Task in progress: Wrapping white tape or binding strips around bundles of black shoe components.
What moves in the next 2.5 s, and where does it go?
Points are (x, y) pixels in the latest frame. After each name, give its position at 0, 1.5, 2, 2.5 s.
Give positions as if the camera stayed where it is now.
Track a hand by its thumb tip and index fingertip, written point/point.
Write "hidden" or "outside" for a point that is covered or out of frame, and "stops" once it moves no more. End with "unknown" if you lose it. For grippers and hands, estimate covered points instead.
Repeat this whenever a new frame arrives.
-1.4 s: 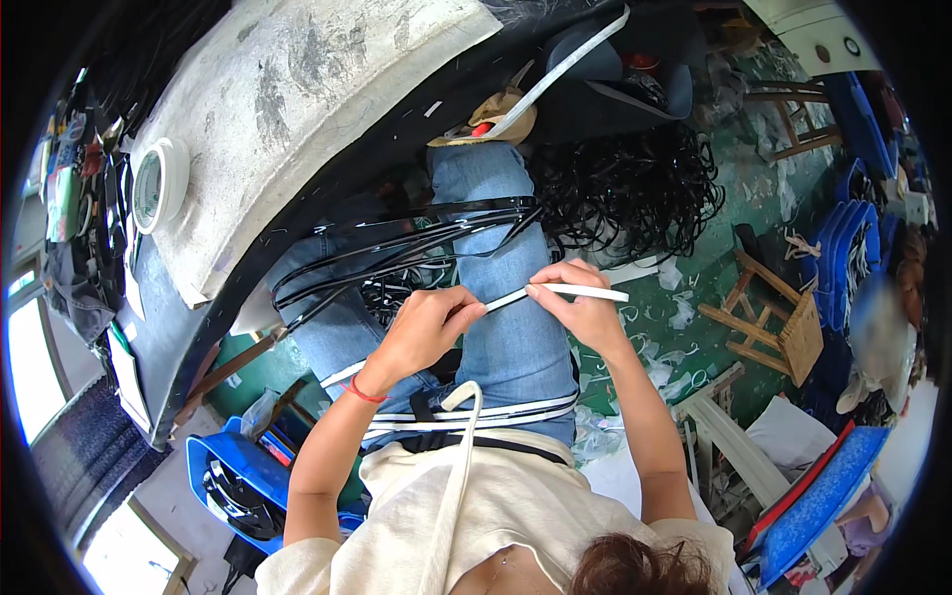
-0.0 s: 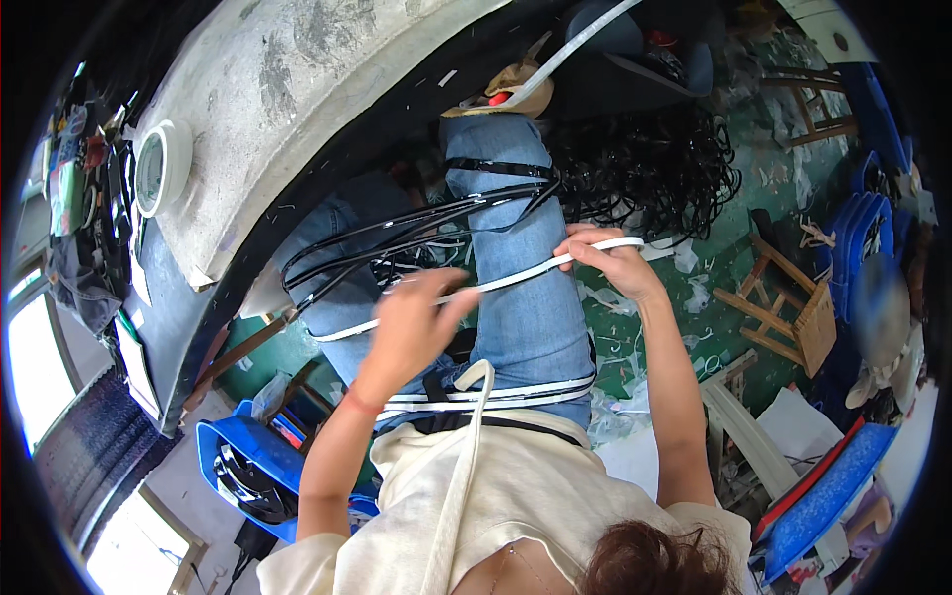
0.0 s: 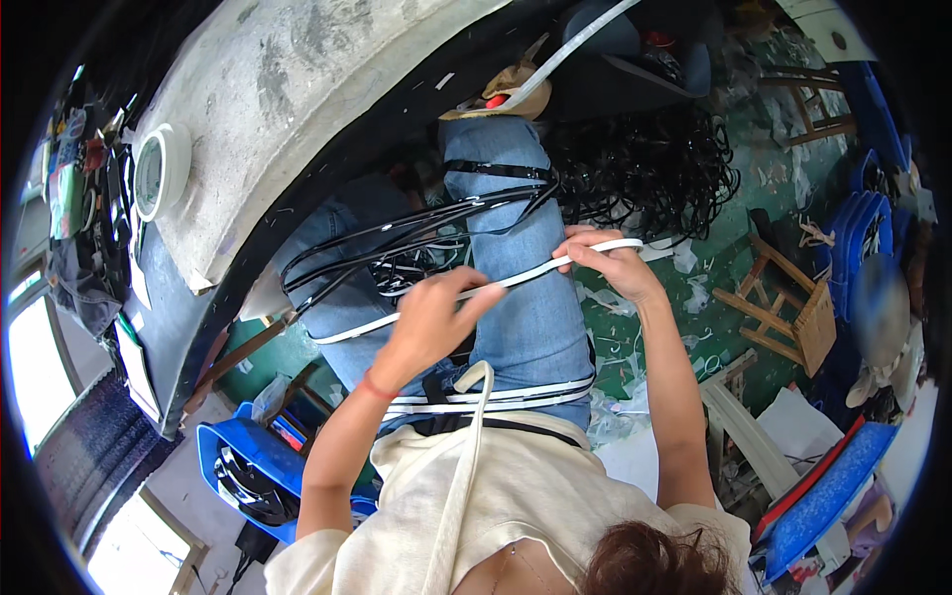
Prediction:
thin white tape roll: (614, 245) (613, 222) hidden (893, 229)
long black strip with white tape: (516, 280) (477, 291) (680, 249) (573, 341)
left hand: (482, 296)/(472, 289) (383, 332)/(375, 331) (437, 297)/(435, 307) (472, 365)/(459, 366)
right hand: (568, 253)/(554, 259) (563, 256)/(575, 260) unknown

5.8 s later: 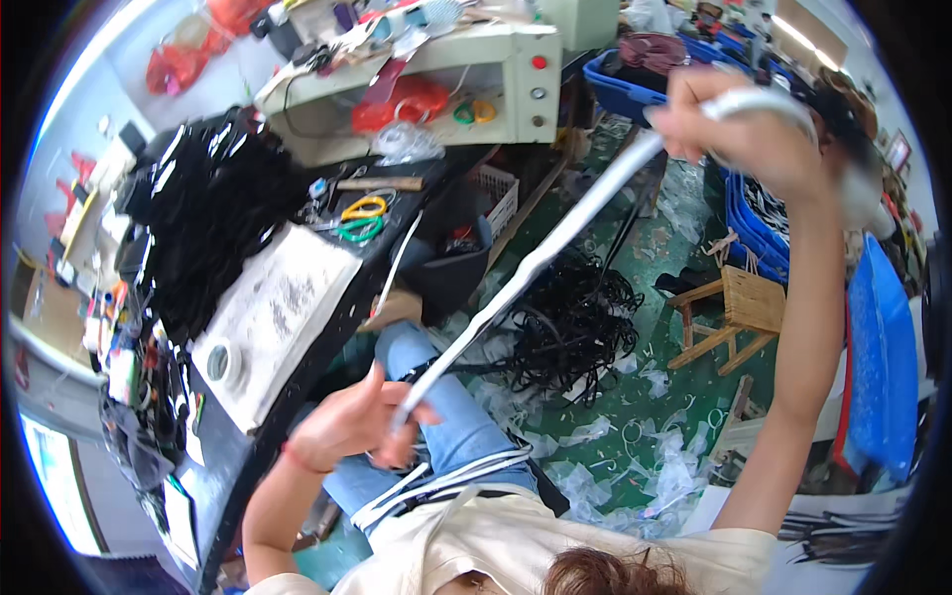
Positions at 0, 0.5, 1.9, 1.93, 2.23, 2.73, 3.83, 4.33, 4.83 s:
thin white tape roll: (762, 104) (497, 384) (508, 392) (508, 392) (507, 380) stops
long black strip with white tape: (528, 271) (383, 468) (458, 414) (461, 413) (443, 423) (401, 458) (420, 441) (400, 471) (420, 449)
left hand: (387, 375)/(438, 408) (307, 524)/(305, 520) (439, 423)/(437, 427) (441, 423)/(439, 427) (406, 443)/(404, 447) (290, 513)/(291, 520) (356, 480)/(353, 483) (281, 538)/(281, 547) (360, 483)/(356, 470)
right hand: (656, 133)/(680, 151) (458, 404)/(468, 403) (470, 405)/(473, 403) (471, 404)/(473, 404) (476, 395)/(472, 407) stops

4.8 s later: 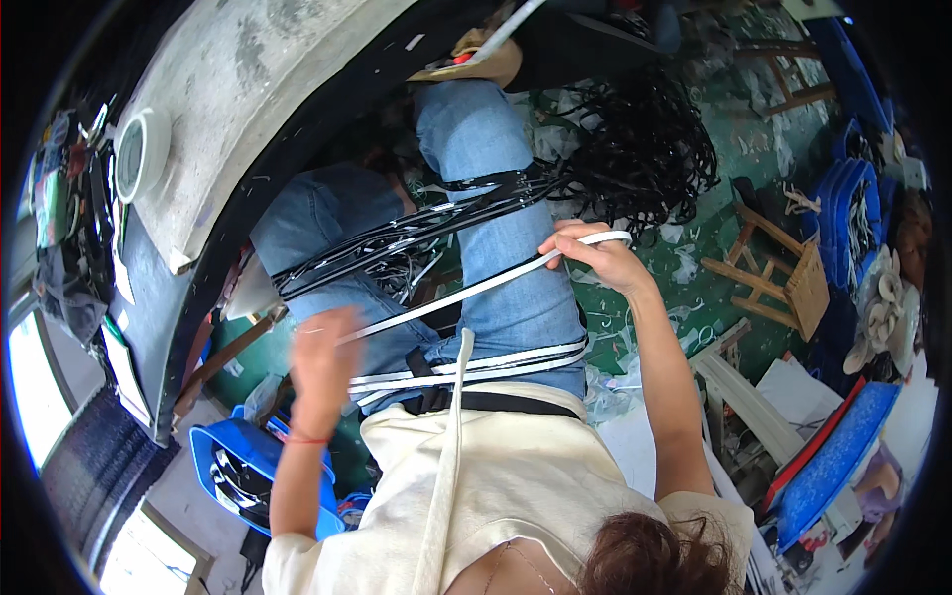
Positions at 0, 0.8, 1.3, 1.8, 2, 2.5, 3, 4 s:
thin white tape roll: (605, 237) (607, 238) (605, 237) (605, 241) (629, 268) (659, 354) (834, 207) (867, 189)
long black strip with white tape: (451, 299) (451, 291) (416, 302) (498, 280) (518, 266) (573, 294) (701, 352) (617, 230)
left hand: (349, 331)/(345, 311) (345, 333)/(340, 340) (262, 359)/(263, 368) (458, 299)/(457, 277) (485, 277)/(480, 278) (565, 292)/(554, 290) (616, 498)/(623, 486) (509, 290)/(502, 289)
right hand: (555, 244)/(541, 255) (557, 246)/(540, 255) (556, 250)/(541, 253) (561, 246)/(548, 253) (577, 250)/(561, 252) (618, 301)/(616, 256) (844, 174)/(820, 167) (827, 191)/(846, 150)

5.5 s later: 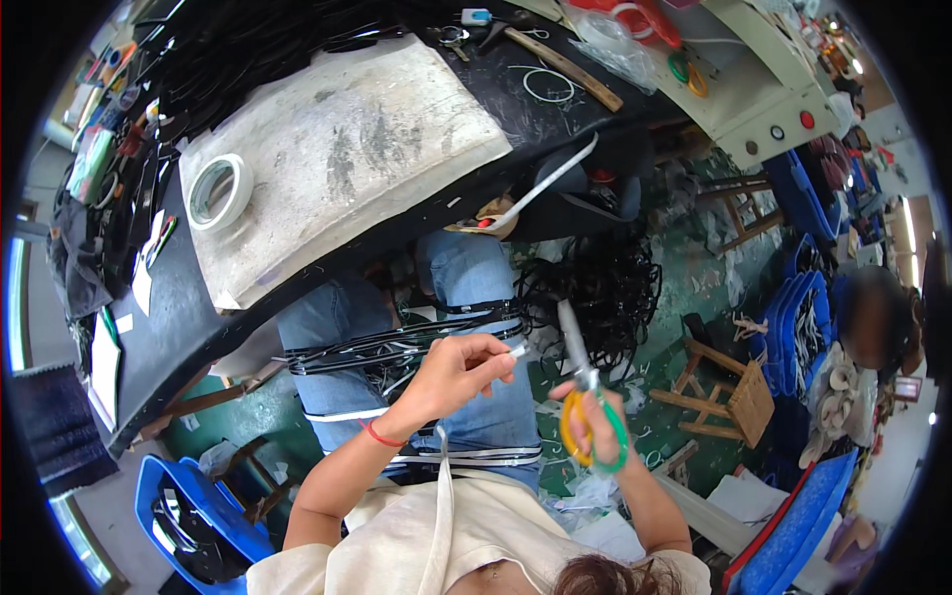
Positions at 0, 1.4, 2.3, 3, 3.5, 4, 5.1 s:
thin white tape roll: hidden (603, 383) hidden (545, 398) (491, 395) (766, 370) (612, 381)
long black strip with white tape: (515, 353) (404, 464) hidden hidden hidden hidden hidden
long black strip with white tape: hidden hidden hidden hidden (431, 384) (457, 413) (492, 399)
scissors with green and yellow handles: (589, 405) (518, 103) stops
left hand: (508, 365)/(510, 365) (412, 425)/(412, 411) (508, 398)/(500, 369) (436, 379)/(426, 354) (427, 399)/(419, 388) (243, 440)/(228, 428) (434, 414)/(437, 413)
right hand: (580, 398)/(557, 396) (644, 347)/(620, 316) unknown

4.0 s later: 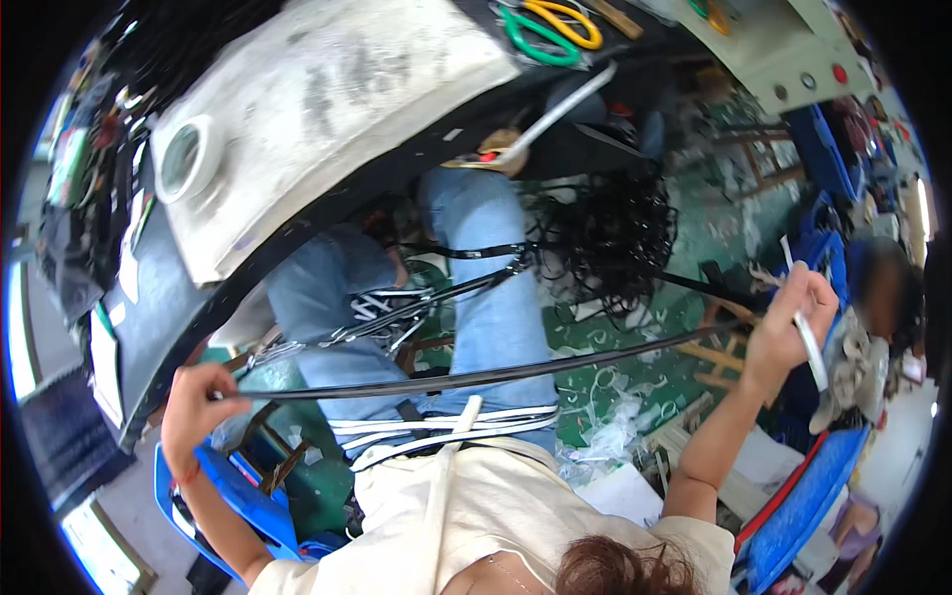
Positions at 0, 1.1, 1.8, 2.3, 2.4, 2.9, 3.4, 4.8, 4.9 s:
thin white tape roll: (811, 351) (648, 341) (601, 317) (572, 322) (574, 322) (590, 303) stops
long black strip with white tape: (476, 378) (515, 355) (502, 327) (494, 335) (502, 334) (507, 330) (515, 323) (406, 337) (396, 343)
left hand: (246, 406)/(229, 394) (450, 373)/(453, 370) (485, 343)/(510, 311) (479, 350)/(514, 308) (491, 346)/(517, 308) (484, 345)/(502, 312) (479, 331)/(470, 334) (230, 360)/(223, 364) (193, 375)/(184, 377)
right hand: (796, 271)/(801, 274) (586, 321)/(593, 316) (549, 307)/(538, 294) (511, 324)/(504, 314) (513, 325)/(506, 315) (540, 321)/(540, 311) (551, 305)/(536, 311) stops

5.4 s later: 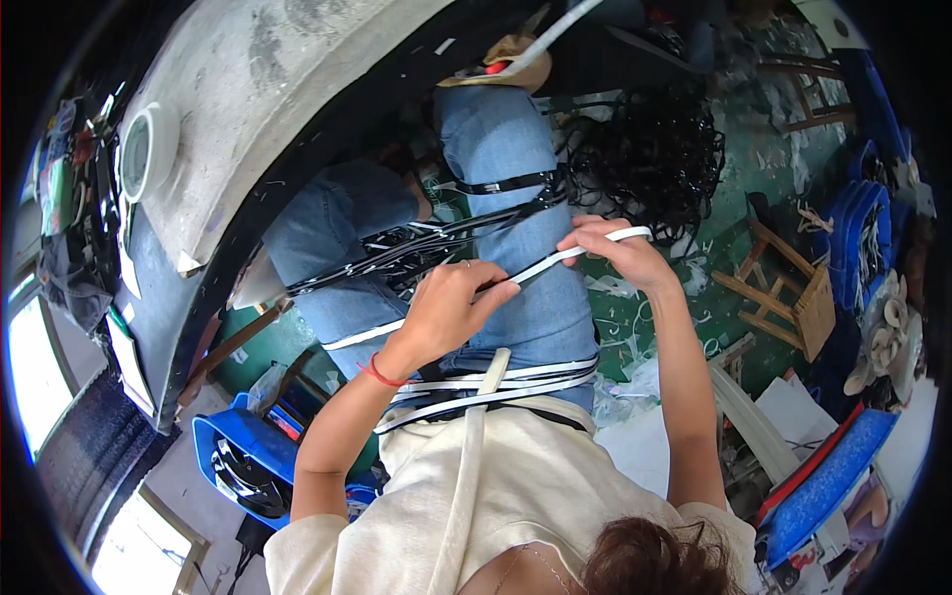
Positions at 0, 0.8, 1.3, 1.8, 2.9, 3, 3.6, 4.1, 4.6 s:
long black strip with white tape: (531, 271) (417, 298) (542, 259) (450, 284) (495, 271) (489, 274) (455, 284) (460, 281) (738, 418)
left hand: (503, 285)/(495, 280) (237, 371)/(235, 378) (526, 271)/(513, 274) (319, 327)/(313, 330) (421, 299)/(414, 304) (408, 303)/(401, 307) (317, 332)/(311, 340) (322, 325)/(317, 333) (579, 416)/(579, 404)
right hand: (579, 237)/(562, 248) (576, 247)/(555, 249) (579, 238)/(559, 247) (585, 247)/(564, 244) (587, 251)/(568, 242) (586, 252)/(568, 243) (579, 247)/(576, 242) (574, 238)/(578, 237) unknown

